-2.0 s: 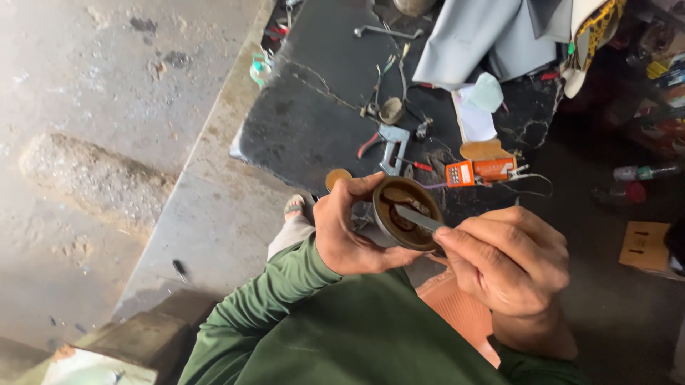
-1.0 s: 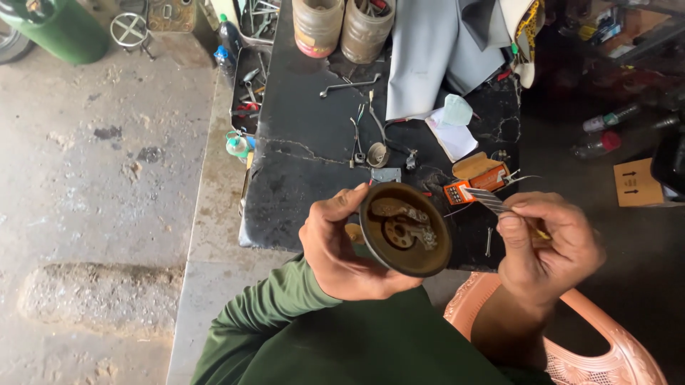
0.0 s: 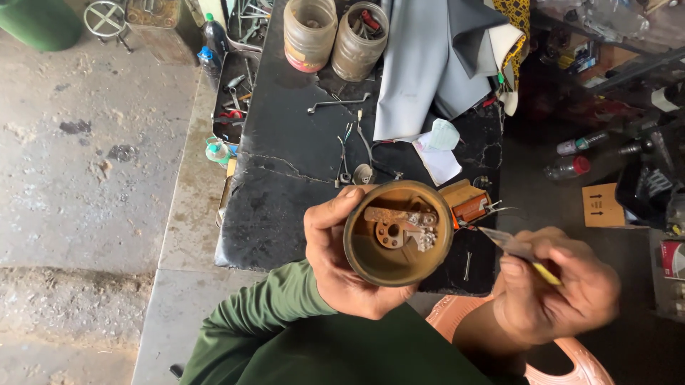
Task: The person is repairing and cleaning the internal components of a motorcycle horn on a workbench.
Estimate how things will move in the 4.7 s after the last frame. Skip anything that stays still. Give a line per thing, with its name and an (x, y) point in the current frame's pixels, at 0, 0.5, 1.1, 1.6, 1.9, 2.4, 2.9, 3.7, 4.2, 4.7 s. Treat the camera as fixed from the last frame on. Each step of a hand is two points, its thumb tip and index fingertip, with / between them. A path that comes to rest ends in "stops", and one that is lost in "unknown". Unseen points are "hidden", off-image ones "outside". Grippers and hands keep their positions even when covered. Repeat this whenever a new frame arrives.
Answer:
round rusty horn housing: (398, 233) (399, 241) (409, 234) (413, 248) (413, 254) (404, 260) (381, 257) (394, 258) (397, 259) (404, 261)
utility knife blade with yellow end: (519, 252) (496, 290) (498, 294) (491, 288) (489, 291) (485, 310) (472, 319) (475, 310) (472, 303) (472, 298)
left hand: (418, 271)/(348, 194) (412, 267)/(352, 212) (424, 281)/(364, 191) (438, 276)/(387, 207) (436, 263)/(387, 214) (415, 294)/(361, 228) (388, 293)/(341, 219) (400, 278)/(354, 223) (404, 277)/(360, 244) (408, 266)/(367, 258)
right hand: (517, 252)/(555, 247) (515, 294)/(557, 300) (513, 308)/(542, 316) (511, 300)/(534, 306) (510, 304)/(534, 307) (495, 318)/(525, 323) (474, 344)/(510, 341) (480, 332)/(512, 331) (479, 321)/(509, 321) (479, 315)/(508, 317)

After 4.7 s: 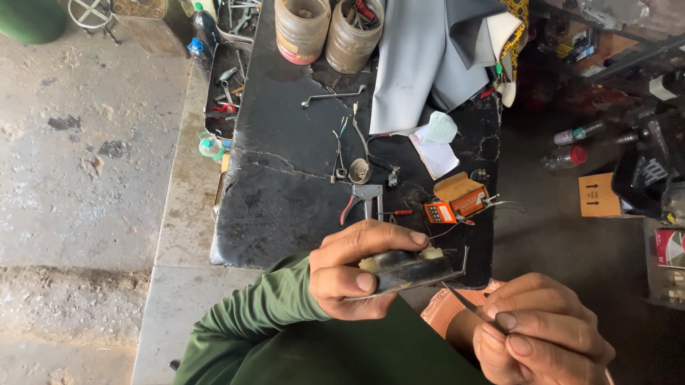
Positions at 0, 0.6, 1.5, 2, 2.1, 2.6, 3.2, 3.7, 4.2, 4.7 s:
round rusty horn housing: (407, 273) (388, 231) (392, 214) (395, 218) (395, 218) (390, 219) (389, 226) (399, 222) (419, 230) (427, 222)
utility knife blade with yellow end: (476, 310) (437, 268) (446, 259) (439, 240) (434, 236) (413, 230) (415, 235) (489, 281) (488, 273) (452, 248)
left hand: (409, 274)/(367, 273) (404, 255)/(344, 219) (420, 256)/(355, 193) (428, 257)/(362, 198) (427, 257)/(362, 198) (415, 262)/(361, 202) (410, 272)/(368, 202) (416, 268)/(371, 189) (422, 257)/(387, 200) (431, 248)/(403, 197)
right hand: (483, 328)/(516, 333) (438, 270)/(461, 276) (447, 271)/(475, 280) (451, 246)/(476, 248) (444, 242)/(466, 246) (428, 236)/(449, 234) (436, 240)/(449, 240) (521, 280)/(539, 275) (509, 283)/(528, 277) (462, 252)/(475, 251)

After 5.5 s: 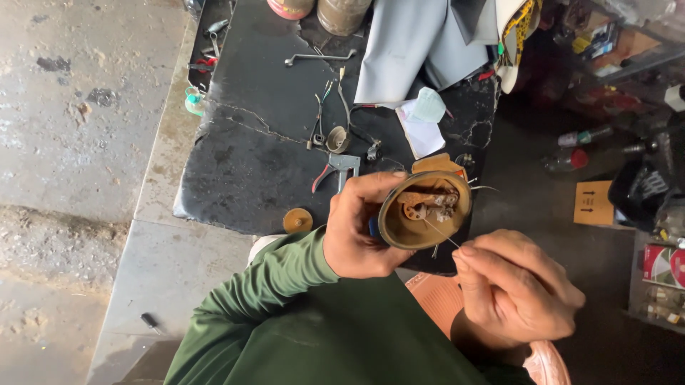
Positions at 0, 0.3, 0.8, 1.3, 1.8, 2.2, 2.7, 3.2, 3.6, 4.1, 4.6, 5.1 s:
round rusty horn housing: (424, 211) (431, 205) (426, 205) (462, 259) (462, 256) (453, 252) (456, 253) (457, 255) (441, 251) (432, 242) (426, 256) (283, 218)
utility knife blade with yellow end: (445, 236) (454, 230) (527, 234) (549, 237) (554, 245) (525, 258) (512, 236) (504, 229) (473, 220) (490, 224) (459, 225) (511, 200)
left hand: (422, 237)/(396, 175) (429, 227)/(402, 177) (431, 253)/(414, 167) (446, 328)/(457, 206) (444, 319)/(465, 211) (434, 311)/(456, 209) (441, 292)/(457, 201) (437, 303)/(460, 208) (421, 295)/(452, 208) (410, 287)/(440, 201) (393, 287)/(445, 239) (262, 209)/(290, 217)
right hand: (458, 247)/(474, 246) (464, 235)/(478, 233) (523, 234)/(544, 229) (554, 239)/(573, 239) (557, 249)/(576, 241) (562, 265)/(589, 260) (533, 242)/(552, 237) (523, 229)/(545, 227) (490, 214)/(505, 213) (511, 229)/(526, 223) (481, 222)/(492, 222) (509, 198)/(525, 195)

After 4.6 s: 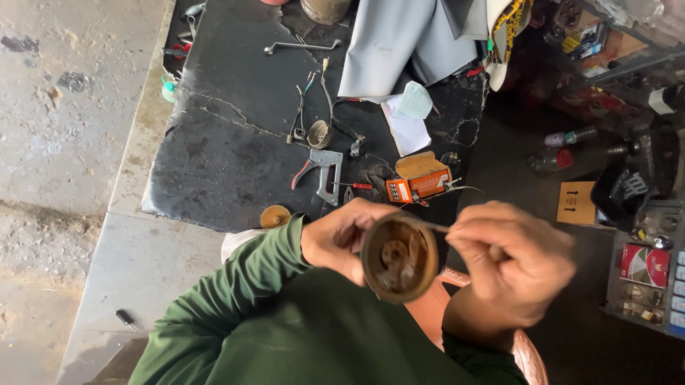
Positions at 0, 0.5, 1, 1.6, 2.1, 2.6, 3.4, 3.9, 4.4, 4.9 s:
round rusty horn housing: (399, 257) (263, 211) (315, 212) (312, 223) (290, 242) (240, 156) (289, 188) (306, 198) stops
utility knife blade with yellow end: (433, 226) (488, 201) (407, 222) (337, 199) (302, 213) (410, 216) (310, 191) (308, 193) (304, 191) (318, 202)
left hand: (364, 288)/(420, 239) (241, 201)/(270, 210) (321, 248)/(306, 182) (303, 262)/(309, 194) (257, 276)/(311, 226) (233, 169)/(233, 141) (288, 223)/(292, 157) (301, 232)/(300, 171) (305, 228)/(300, 166) (305, 231)/(306, 169)
right hand: (456, 223)/(467, 223) (486, 199)/(502, 197) (412, 222)/(425, 217) (349, 199)/(357, 196) (319, 211)/(326, 209) (408, 215)/(418, 217) (323, 205)/(317, 200) (326, 208)/(315, 201) (322, 220)/(310, 205) (330, 224)/(321, 216)

